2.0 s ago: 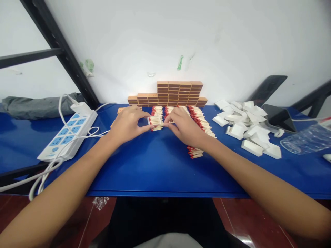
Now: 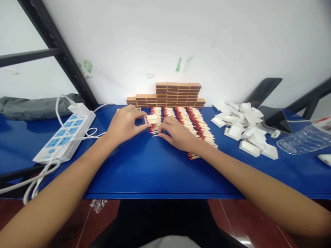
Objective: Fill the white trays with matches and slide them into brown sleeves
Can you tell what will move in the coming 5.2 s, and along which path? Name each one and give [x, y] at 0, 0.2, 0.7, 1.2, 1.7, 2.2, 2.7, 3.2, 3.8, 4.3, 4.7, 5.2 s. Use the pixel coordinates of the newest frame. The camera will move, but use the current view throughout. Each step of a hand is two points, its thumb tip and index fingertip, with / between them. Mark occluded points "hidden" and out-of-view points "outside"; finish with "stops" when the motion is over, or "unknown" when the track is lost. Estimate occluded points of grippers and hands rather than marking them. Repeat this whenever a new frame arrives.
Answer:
white matchbox tray: [152, 119] [152, 119] [159, 127] [152, 119] [153, 121] [157, 125] [152, 116] [153, 120] [153, 120] [153, 121] [161, 129] [161, 131]
left hand: [150, 124]/[147, 119] [150, 125]/[147, 119] [158, 133]/[155, 125] [150, 124]/[147, 118] [150, 126]/[148, 120] [157, 131]/[153, 123] [150, 122]/[147, 116] [151, 125]/[148, 119] [151, 125]/[148, 119] [152, 126]/[149, 120] [160, 136]/[158, 126] [161, 138]/[159, 129]
right hand: [160, 134]/[159, 135] [159, 134]/[160, 136] [162, 125]/[162, 128] [159, 131]/[156, 133] [160, 133]/[161, 136] [163, 125]/[163, 128] [161, 130]/[162, 130] [165, 133]/[166, 135] [170, 137]/[170, 139] [168, 139]/[170, 142] [166, 129]/[168, 131] [162, 132]/[163, 134]

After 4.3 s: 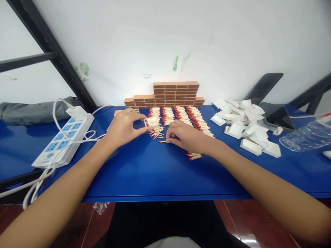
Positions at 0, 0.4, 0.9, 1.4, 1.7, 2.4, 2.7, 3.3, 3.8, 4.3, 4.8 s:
white matchbox tray: [152, 122] [159, 130] [159, 132] [154, 123] [153, 123] [153, 125] [159, 130] [153, 122] [153, 123] [152, 123] [158, 128]
left hand: [150, 127]/[147, 121] [159, 136]/[156, 127] [160, 138]/[158, 130] [153, 129]/[149, 122] [151, 128]/[148, 120] [151, 130]/[148, 122] [157, 137]/[155, 126] [152, 128]/[148, 120] [152, 128]/[148, 121] [152, 128]/[148, 121] [156, 134]/[153, 125]
right hand: [167, 139]/[169, 142] [164, 129]/[166, 132] [160, 133]/[161, 135] [165, 130]/[166, 131] [163, 138]/[165, 140] [162, 132]/[163, 134] [161, 128]/[163, 130] [163, 132]/[163, 131] [162, 135]/[163, 136] [163, 137]/[164, 139] [167, 125]/[168, 128]

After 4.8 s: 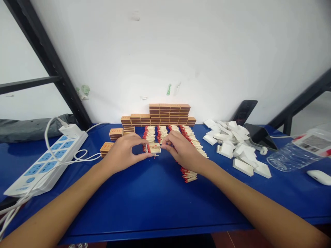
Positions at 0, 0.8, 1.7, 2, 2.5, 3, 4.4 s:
white matchbox tray: [154, 148] [150, 144] [150, 144] [150, 143] [150, 143] [157, 151] [163, 137]
left hand: [152, 155]/[150, 145] [149, 150]/[145, 142] [149, 149]/[145, 142] [148, 148]/[144, 141] [148, 148]/[144, 141] [156, 159]/[154, 147] [130, 131]/[129, 130]
right hand: [163, 145]/[164, 148] [160, 154]/[156, 151] [156, 159]/[157, 158] [156, 159]/[155, 157] [156, 158]/[157, 160] [158, 147]/[161, 149] [163, 144]/[168, 138]

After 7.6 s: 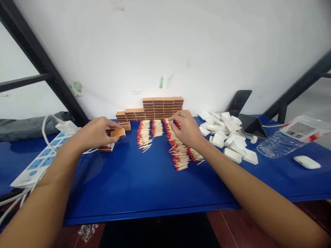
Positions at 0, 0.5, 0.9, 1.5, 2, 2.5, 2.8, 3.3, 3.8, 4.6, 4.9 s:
brown matchbox sleeve: [118, 132] [114, 135] [116, 136] [97, 145] stops
white matchbox tray: [204, 131] [204, 131] [202, 130] [150, 135] [140, 128] [141, 130] [141, 129] [150, 136] [142, 128] stops
left hand: [118, 138]/[122, 131] [112, 140]/[119, 135] [121, 138]/[124, 135] [150, 146]/[149, 132] [139, 133]/[138, 126] [141, 133]/[139, 126] [141, 133]/[139, 124] [149, 142]/[147, 131] [145, 134]/[139, 124] stops
right hand: [170, 122]/[167, 122] [192, 109]/[189, 111] [203, 133]/[207, 132] [160, 137]/[157, 141] [150, 144]/[148, 143] [150, 148]/[150, 148] [152, 146]/[152, 148] [154, 135]/[155, 138] [153, 143]/[152, 145] [148, 146]/[146, 147] [147, 148]/[146, 148]

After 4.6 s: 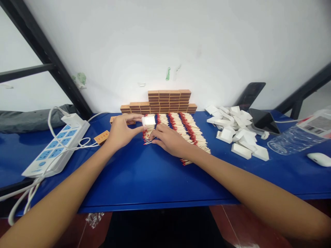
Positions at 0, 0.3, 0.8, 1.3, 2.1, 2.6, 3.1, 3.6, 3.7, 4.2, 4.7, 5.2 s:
white matchbox tray: [148, 121] [149, 122] [150, 123] [154, 125] [149, 120] [150, 120] [153, 125] [152, 123] [150, 120] [150, 123] [156, 128] [149, 118]
left hand: [151, 127]/[145, 118] [151, 127]/[146, 118] [152, 130]/[146, 120] [154, 133]/[150, 122] [151, 127]/[146, 117] [152, 126]/[146, 116] [154, 131]/[150, 122] [155, 131]/[149, 120] [152, 127]/[145, 117] [153, 129]/[147, 119] [157, 135]/[152, 124] [152, 125]/[144, 115]
right hand: [153, 140]/[151, 141] [152, 142]/[152, 142] [162, 123]/[163, 126] [159, 126]/[159, 128] [156, 138]/[157, 140] [153, 142]/[153, 142] [162, 126]/[161, 129] [159, 128]/[159, 131] [155, 137]/[155, 138] [156, 138]/[156, 140] [161, 127]/[162, 128] [158, 137]/[158, 138]

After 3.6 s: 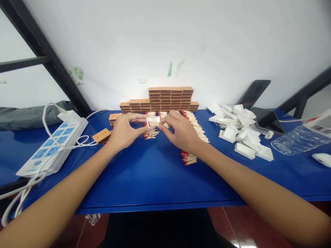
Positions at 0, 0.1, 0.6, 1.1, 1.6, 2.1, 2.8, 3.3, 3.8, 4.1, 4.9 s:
white matchbox tray: [153, 121] [150, 117] [151, 121] [157, 126] [150, 116] [149, 116] [160, 129] [159, 128] [159, 128] [159, 127] [152, 120]
left hand: [156, 129]/[150, 118] [153, 126]/[146, 114] [154, 127]/[147, 117] [158, 134]/[153, 122] [153, 123]/[144, 113] [152, 124]/[144, 114] [159, 136]/[155, 124] [159, 136]/[155, 125] [159, 136]/[155, 125] [160, 136]/[155, 124] [155, 128]/[147, 117]
right hand: [160, 126]/[160, 129] [155, 135]/[155, 137] [157, 137]/[157, 139] [163, 125]/[163, 127] [159, 135]/[159, 137] [162, 136]/[162, 140] [165, 126]/[165, 129] [165, 127]/[165, 129] [164, 127]/[164, 129] [165, 124]/[165, 126] [165, 127]/[165, 130]

